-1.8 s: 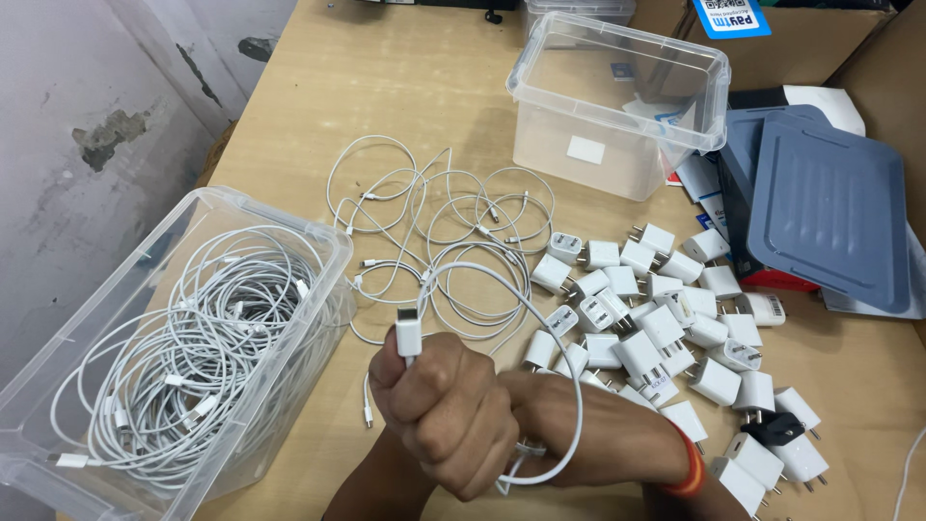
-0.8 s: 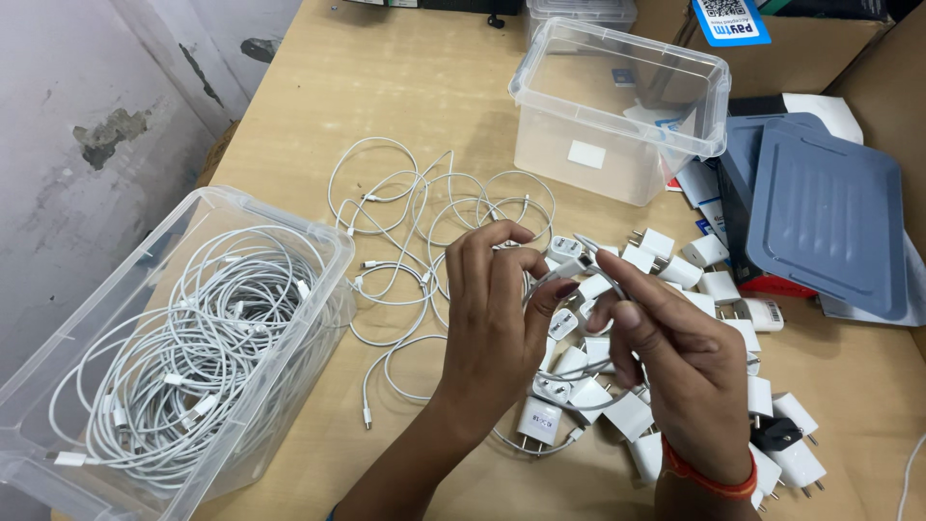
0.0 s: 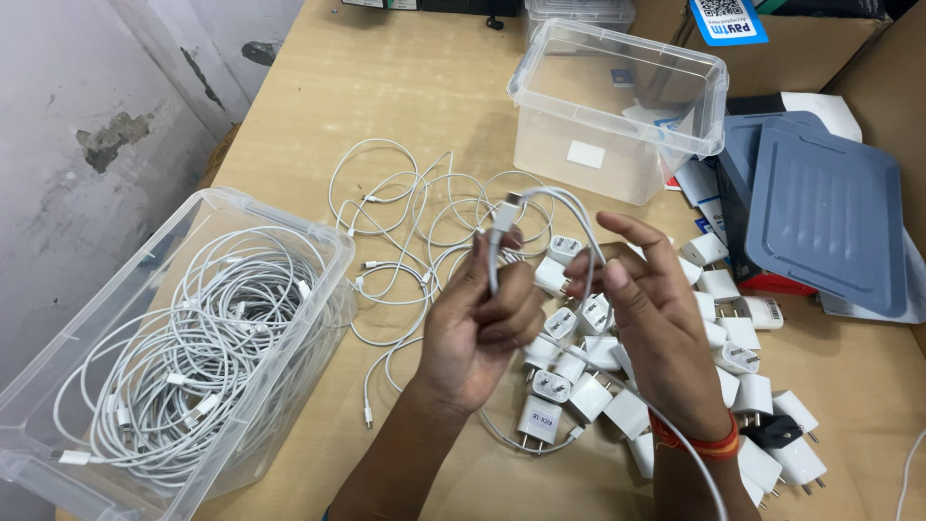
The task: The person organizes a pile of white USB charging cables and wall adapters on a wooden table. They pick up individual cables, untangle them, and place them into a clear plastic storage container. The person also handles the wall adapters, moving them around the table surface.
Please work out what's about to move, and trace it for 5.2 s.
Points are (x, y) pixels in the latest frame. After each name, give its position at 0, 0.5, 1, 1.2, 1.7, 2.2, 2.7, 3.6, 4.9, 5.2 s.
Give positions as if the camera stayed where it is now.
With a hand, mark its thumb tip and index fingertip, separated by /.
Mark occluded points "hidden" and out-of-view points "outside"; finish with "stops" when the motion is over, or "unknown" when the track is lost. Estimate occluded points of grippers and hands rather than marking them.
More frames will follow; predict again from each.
white USB charging cable: (557, 239) (472, 216) (561, 261) (547, 287) (507, 342) (169, 331) hidden hidden hidden hidden
white USB charging cable: (394, 326) (394, 326) (394, 326) (394, 326) (394, 326) (394, 326) (394, 326) (458, 395) (601, 270) (595, 277)
left hand: (469, 240)/(521, 247) (379, 239)/(439, 209) (503, 259)/(548, 273) (460, 239)/(553, 283) (468, 282)/(500, 298) (94, 280)/(141, 290) (180, 333)/(148, 272) (319, 371)/(369, 309) (536, 258)/(557, 220) (568, 294)/(589, 257)
right hand: (610, 268)/(602, 219) (609, 303)/(578, 298) (614, 300)/(618, 287) (613, 271)/(619, 264) (558, 311)/(553, 278) (573, 307)/(558, 288) (540, 309)/(526, 298) (548, 348)/(524, 327) (639, 279)/(649, 261) (610, 288)/(607, 280)

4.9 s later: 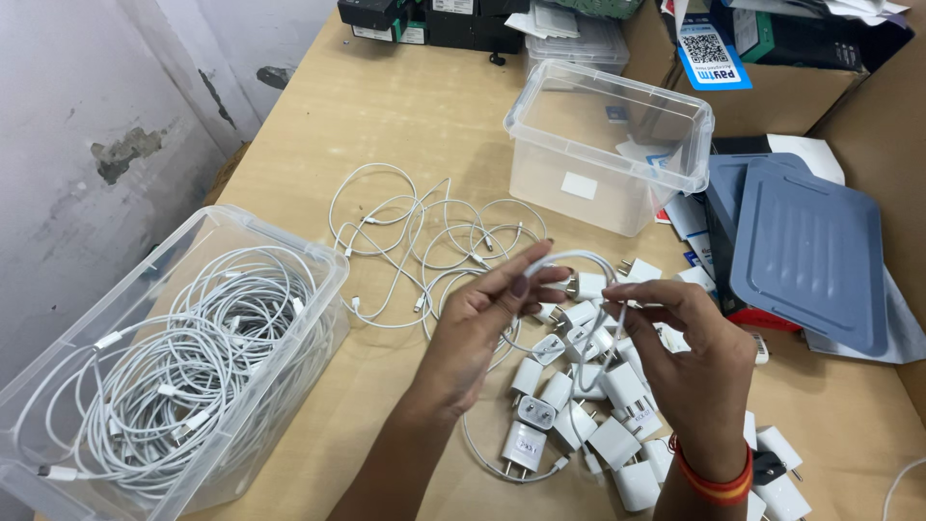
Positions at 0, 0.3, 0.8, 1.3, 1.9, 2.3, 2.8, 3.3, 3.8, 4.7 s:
white USB charging cable: (579, 297) (575, 305) (555, 282) (459, 268) (240, 312) (245, 313) hidden hidden hidden hidden
white USB charging cable: (385, 263) (385, 263) (385, 263) (385, 263) (385, 263) (385, 263) (385, 263) (386, 240) (390, 225) (405, 286)
left hand: (524, 283)/(546, 248) (555, 319)/(576, 284) (492, 268)/(509, 231) (376, 282)/(388, 235) (220, 308)/(210, 321) (258, 327)/(241, 262) (278, 373)/(266, 300) (231, 374)/(217, 297) (337, 322)/(302, 242) (317, 301)/(370, 309)
right hand: (621, 307)/(630, 289) (594, 314)/(590, 306) (586, 305)/(622, 244) (494, 325)/(476, 309) (267, 347)/(304, 311) (301, 333)/(263, 271) (292, 292)/(258, 280) (386, 261)/(384, 231) (435, 209)/(440, 210) (576, 321)/(566, 305)

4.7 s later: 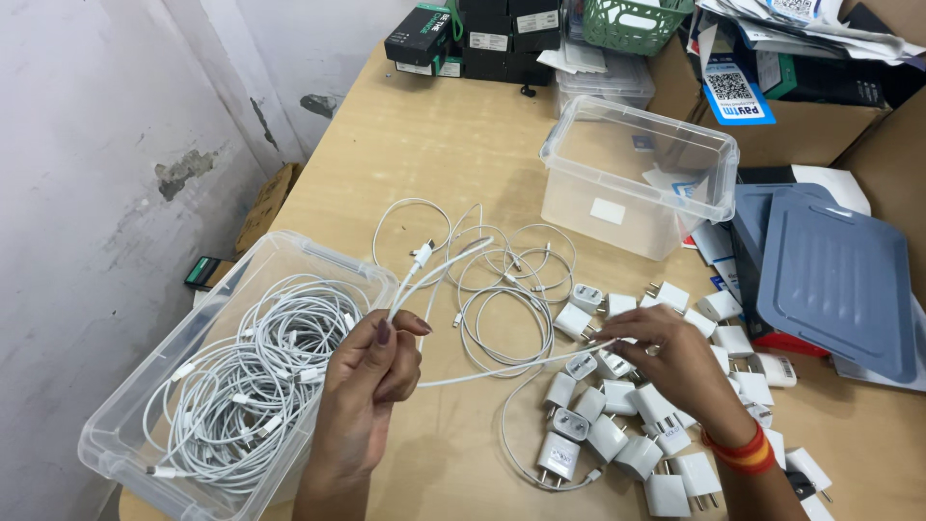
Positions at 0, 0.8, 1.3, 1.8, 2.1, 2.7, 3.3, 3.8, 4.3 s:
white USB charging cable: (449, 311) (432, 387) (306, 306) (312, 284) hidden hidden hidden hidden hidden
white USB charging cable: (417, 234) (417, 234) (417, 234) (417, 234) (417, 234) (418, 238) (425, 177) (381, 235) (401, 289)
left hand: (380, 327)/(423, 334) (384, 370)/(380, 373) (261, 252)/(274, 250) (317, 309)/(306, 265) (328, 382)/(328, 311) (320, 383)/(321, 336) (372, 270)/(386, 268) (389, 226)/(427, 233) (329, 249)/(354, 297)
right hand: (610, 348)/(600, 332) (444, 390)/(430, 360) (310, 261)/(302, 244) (328, 285)/(334, 281) (342, 231)/(334, 223) (439, 264)/(434, 265) (470, 172)/(463, 160) (421, 271)/(426, 238) (478, 243)/(483, 235)

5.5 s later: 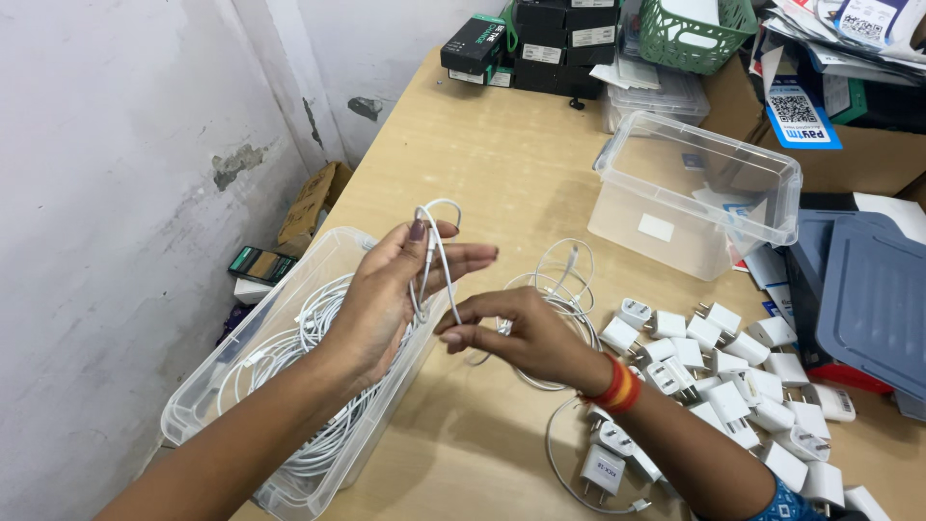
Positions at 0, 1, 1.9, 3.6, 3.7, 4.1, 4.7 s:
white USB charging cable: (441, 275) (359, 307) hidden hidden hidden hidden hidden
long white USB charging cable: (553, 336) (553, 336) (541, 331) hidden (893, 322) (651, 242) (664, 317)
thin white charging cable: (561, 282) (561, 282) (561, 282) (530, 383) (570, 398) stops
left hand: (410, 230)/(448, 234) (331, 275)/(352, 300) (393, 342)/(395, 297) (486, 284)/(477, 260) (512, 295)/(506, 249) (626, 278)/(558, 196) (596, 269)/(599, 299)
right hand: (452, 337)/(442, 330) (402, 289)/(394, 277) (495, 340)/(509, 318) unknown

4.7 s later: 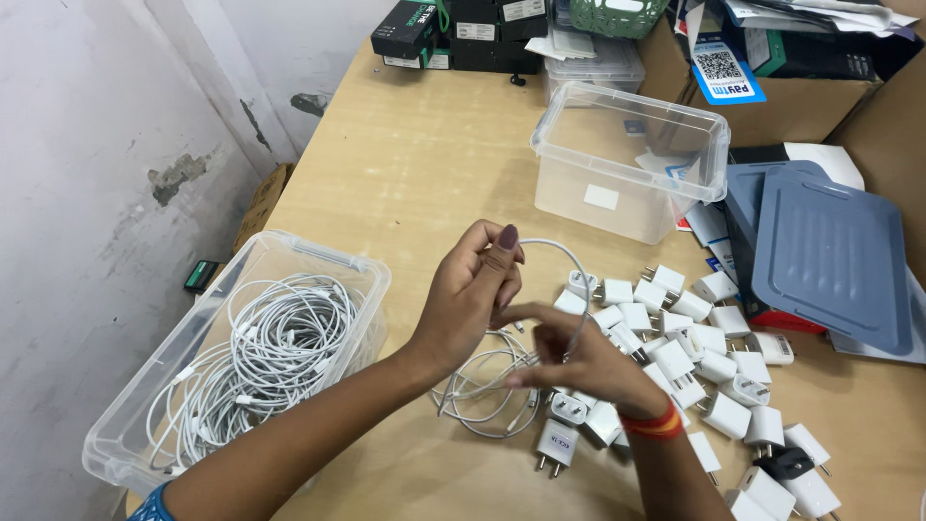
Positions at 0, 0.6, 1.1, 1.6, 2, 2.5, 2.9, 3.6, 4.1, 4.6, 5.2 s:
long white USB charging cable: (572, 275) (558, 310) (728, 278) (626, 195) (612, 205) (610, 204) (597, 271) (528, 348) (537, 310) (600, 275) (462, 237)
left hand: (505, 236)/(516, 265) (487, 245)/(510, 265) (570, 322)/(572, 331) (455, 244)/(474, 259) (445, 236)/(464, 245) (492, 254)/(502, 252) (542, 351)/(549, 346) (557, 407)/(593, 400) (511, 287)/(545, 265) (593, 326)/(611, 319) (344, 279)/(384, 236)
right hand: (510, 385)/(496, 331) (511, 486)/(486, 435) (695, 282)/(655, 288) (757, 258)/(661, 259) (649, 364)/(667, 421) (667, 373)/(647, 301) (643, 290)/(696, 239) (536, 415)/(533, 391) (655, 378)/(644, 359) (616, 360)/(614, 338) (701, 323)/(693, 295)

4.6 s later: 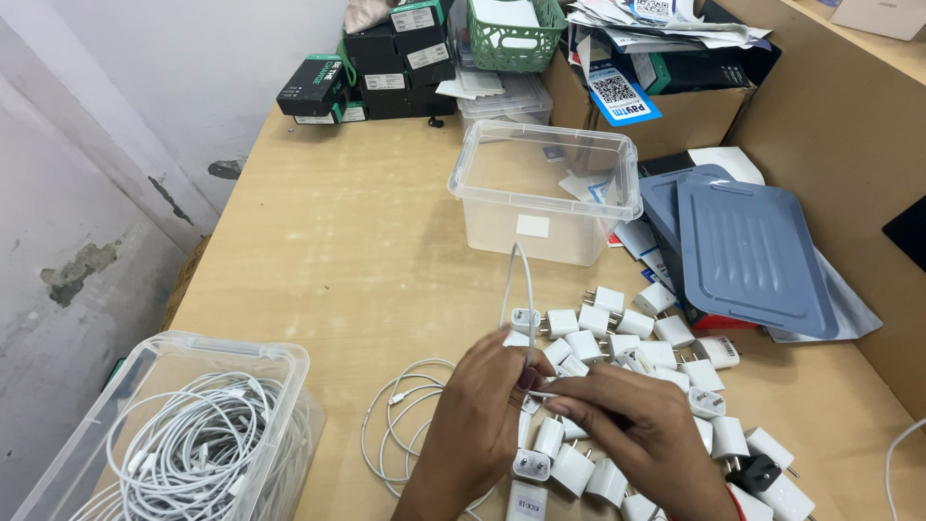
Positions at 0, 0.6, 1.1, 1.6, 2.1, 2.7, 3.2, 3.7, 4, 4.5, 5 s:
long white USB charging cable: (521, 326) (362, 314) (501, 344) (410, 331) (505, 334) (541, 377) (511, 337) (576, 374) (523, 343) (306, 380) (183, 441)
left hand: (526, 380)/(543, 367) (239, 380)/(280, 322) (523, 400)/(547, 357) (440, 346)/(446, 311) (506, 375)/(515, 365) (527, 413)/(557, 405) (438, 396)/(503, 376) (529, 428)/(545, 431) (453, 417)/(500, 427) (344, 422)/(364, 389) (230, 465)/(212, 457)
right hand: (559, 408)/(552, 384) (637, 349)/(624, 321) (550, 465)/(546, 448) (645, 380)/(629, 357) (754, 318)/(654, 293) (536, 420)/(559, 305) (546, 382)/(531, 360) (555, 392)/(542, 414) (575, 351)/(557, 371) (477, 438)/(469, 373) (490, 456)/(478, 382)

